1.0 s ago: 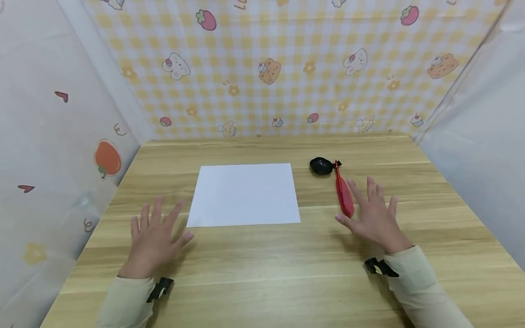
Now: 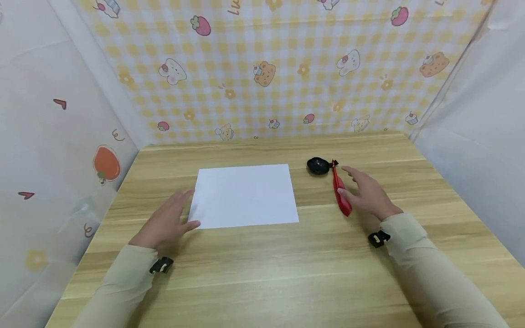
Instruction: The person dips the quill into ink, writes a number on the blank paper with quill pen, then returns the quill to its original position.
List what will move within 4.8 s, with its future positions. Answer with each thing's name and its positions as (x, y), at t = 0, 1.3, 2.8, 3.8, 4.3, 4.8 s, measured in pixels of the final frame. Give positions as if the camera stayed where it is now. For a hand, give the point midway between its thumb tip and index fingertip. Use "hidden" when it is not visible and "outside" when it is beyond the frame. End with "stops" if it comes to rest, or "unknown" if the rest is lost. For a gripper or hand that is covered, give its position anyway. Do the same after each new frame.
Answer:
red feather quill pen: (339, 189) (339, 189) (340, 189) (335, 186) (331, 182) (335, 175)
left hand: (192, 208) (199, 204) (203, 209) stops
right hand: (340, 179) (337, 172) (335, 178) (334, 172) (331, 169) (333, 159)

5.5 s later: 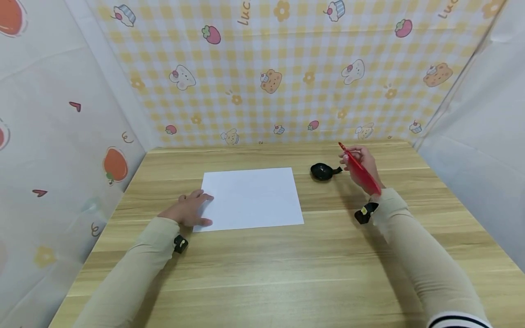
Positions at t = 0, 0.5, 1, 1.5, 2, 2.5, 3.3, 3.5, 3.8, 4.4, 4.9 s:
red feather quill pen: (359, 169) (373, 159) (372, 159) (369, 158) (364, 156) (353, 155) (343, 157) (345, 156) (345, 154) (329, 152) (313, 154)
right hand: (344, 153) (346, 152) (340, 155) (337, 157) (332, 157) (328, 164) (324, 169) (324, 167) (322, 165) (307, 163) (290, 165)

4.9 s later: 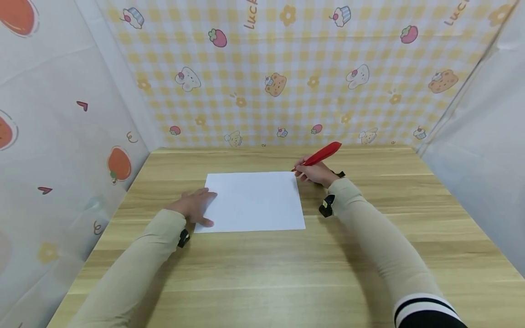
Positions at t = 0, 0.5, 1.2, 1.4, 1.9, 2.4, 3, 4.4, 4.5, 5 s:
red feather quill pen: (317, 158) (300, 160) (276, 161) (272, 161) (268, 162) (266, 163) (263, 163) stops
right hand: (293, 168) (276, 171) (255, 173) (251, 173) (248, 173) (246, 172) (245, 173) stops

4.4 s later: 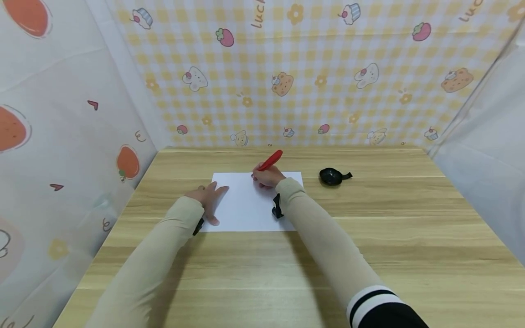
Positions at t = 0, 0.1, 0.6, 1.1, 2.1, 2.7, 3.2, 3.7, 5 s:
red feather quill pen: (267, 163) (268, 163) (267, 163) (267, 163) (266, 166) (267, 167) (267, 170) (268, 171) (268, 176)
right hand: (250, 174) (250, 175) (249, 176) (250, 176) (249, 178) (249, 180) (249, 183) (248, 186) (249, 193)

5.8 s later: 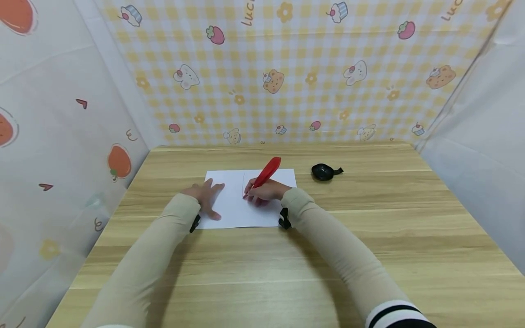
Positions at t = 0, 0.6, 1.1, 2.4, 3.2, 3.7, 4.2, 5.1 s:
red feather quill pen: (262, 178) (264, 180) (266, 182) (269, 186) (274, 184) (275, 182) (278, 178) (278, 174)
right hand: (243, 195) (244, 200) (246, 204) (254, 215) (260, 213) (263, 209) (264, 205) (264, 197)

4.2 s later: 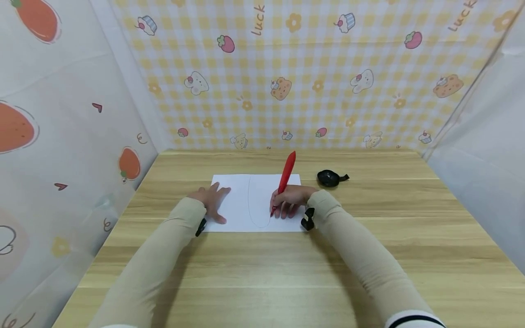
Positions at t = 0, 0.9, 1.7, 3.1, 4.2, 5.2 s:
red feather quill pen: (284, 182) (284, 178) (284, 174) (274, 176) (268, 179) (274, 177)
right hand: (270, 209) (270, 201) (265, 195) (254, 194) (250, 201) (255, 197)

